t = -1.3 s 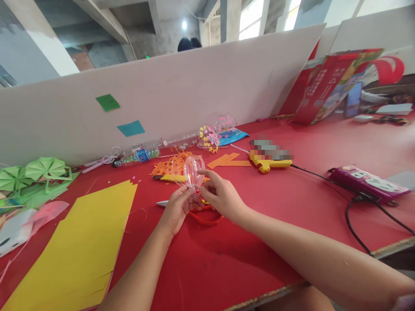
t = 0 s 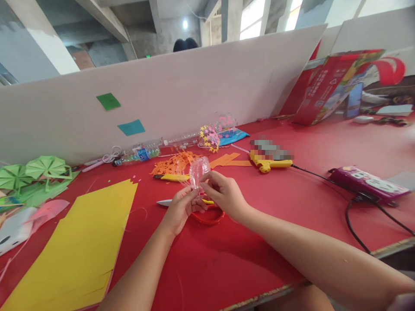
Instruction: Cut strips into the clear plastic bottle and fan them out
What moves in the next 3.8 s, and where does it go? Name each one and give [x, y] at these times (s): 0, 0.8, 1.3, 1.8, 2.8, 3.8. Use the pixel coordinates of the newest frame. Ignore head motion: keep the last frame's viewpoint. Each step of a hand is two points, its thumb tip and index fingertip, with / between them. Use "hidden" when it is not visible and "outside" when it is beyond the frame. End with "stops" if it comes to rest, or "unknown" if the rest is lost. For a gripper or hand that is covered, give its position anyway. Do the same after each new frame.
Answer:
right hand: [203, 185]/[202, 187] [204, 184]/[199, 181] [205, 187]/[197, 178] [203, 186]/[200, 185] [204, 185]/[203, 187] [203, 187]/[202, 188]

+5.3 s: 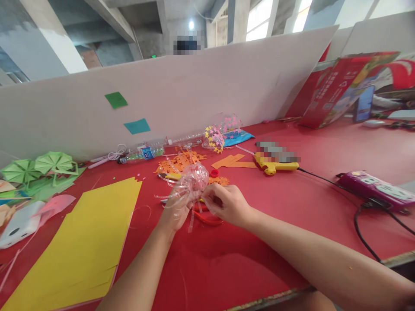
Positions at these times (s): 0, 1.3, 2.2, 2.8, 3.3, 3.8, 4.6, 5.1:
clear plastic bottle piece cut into strips: [194, 182] [201, 172] [200, 172] [192, 170] [188, 171] [185, 171] [195, 172] [188, 171]
left hand: [201, 192]/[197, 176] [204, 189]/[207, 188] [203, 187]/[203, 190] [201, 188]/[195, 180] [196, 185]/[189, 178] [194, 184]/[188, 180] [202, 187]/[198, 183] [197, 185]/[192, 180]
right hand: [206, 198]/[206, 203] [209, 185]/[205, 182] [204, 194]/[204, 198] [211, 186]/[211, 183] [214, 185]/[216, 175] [211, 197]/[207, 184] [202, 194]/[199, 195] [204, 195]/[198, 193]

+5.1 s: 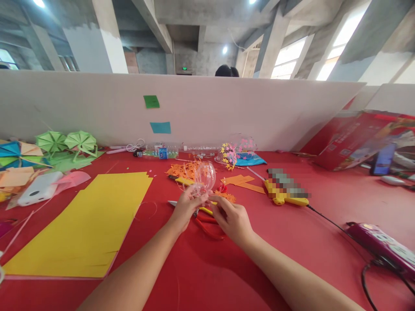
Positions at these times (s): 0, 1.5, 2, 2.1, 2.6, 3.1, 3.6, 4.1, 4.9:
clear plastic bottle piece cut into strips: [204, 179] [210, 182] [211, 180] [211, 181] [213, 182] [214, 183] [218, 184] [215, 182] [210, 180]
left hand: [210, 195]/[205, 188] [212, 199]/[213, 193] [211, 199]/[210, 195] [212, 198]/[210, 194] [212, 199]/[214, 196] [214, 199]/[215, 199] [216, 201]/[214, 202] [213, 198]/[214, 197] [213, 198]/[211, 194]
right hand: [214, 206]/[208, 202] [213, 207]/[203, 203] [219, 203]/[214, 193] [219, 202]/[214, 193] [220, 201]/[213, 193] [218, 201]/[214, 197] [219, 202]/[216, 204] [217, 204]/[211, 206] [219, 202]/[213, 196]

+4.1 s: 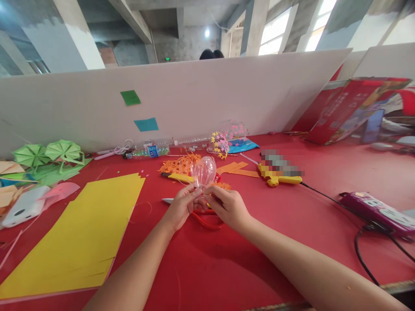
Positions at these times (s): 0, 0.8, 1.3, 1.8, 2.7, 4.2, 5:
right hand: [209, 196]/[203, 199] [211, 193]/[204, 188] [210, 192]/[205, 186] [208, 193]/[208, 193] [209, 193]/[204, 195] [210, 193]/[205, 185] [211, 193]/[202, 179]

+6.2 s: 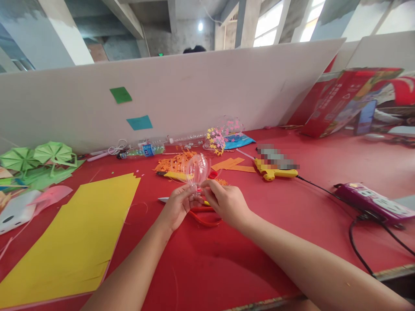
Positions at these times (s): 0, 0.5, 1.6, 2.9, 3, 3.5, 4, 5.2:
clear plastic bottle piece cut into strips: [197, 172] [193, 170] [189, 170] [199, 174] [199, 174] [201, 174] [197, 173] [188, 169]
left hand: [198, 187]/[199, 189] [198, 186]/[197, 183] [192, 186]/[193, 183] [200, 191]/[204, 191] [200, 192]/[204, 192] [200, 190]/[201, 190] [198, 189]/[200, 190] [194, 186]/[193, 183]
right hand: [206, 190]/[202, 189] [206, 190]/[201, 189] [205, 194]/[196, 189] [208, 189]/[197, 178] [208, 189]/[198, 179] [206, 189]/[206, 192] [207, 187]/[205, 189] [205, 198]/[196, 198]

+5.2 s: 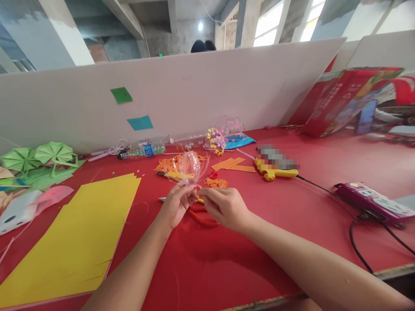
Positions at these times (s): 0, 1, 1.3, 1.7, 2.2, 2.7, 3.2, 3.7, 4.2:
clear plastic bottle piece cut into strips: [189, 169] [199, 173] [200, 173] [198, 172] [197, 171] [192, 170] [195, 171] [195, 172] [198, 174]
left hand: [195, 185]/[193, 183] [201, 190]/[202, 186] [202, 191]/[203, 188] [201, 189]/[201, 188] [200, 189]/[201, 185] [198, 188]/[198, 183] [199, 190]/[200, 185] [200, 190]/[201, 185] [202, 191]/[203, 188]
right hand: [206, 197]/[197, 198] [208, 189]/[202, 181] [206, 188]/[203, 188] [206, 191]/[201, 194] [205, 193]/[198, 193] [207, 190]/[200, 183] [207, 190]/[202, 179] [207, 193]/[201, 177] [206, 193]/[201, 175]

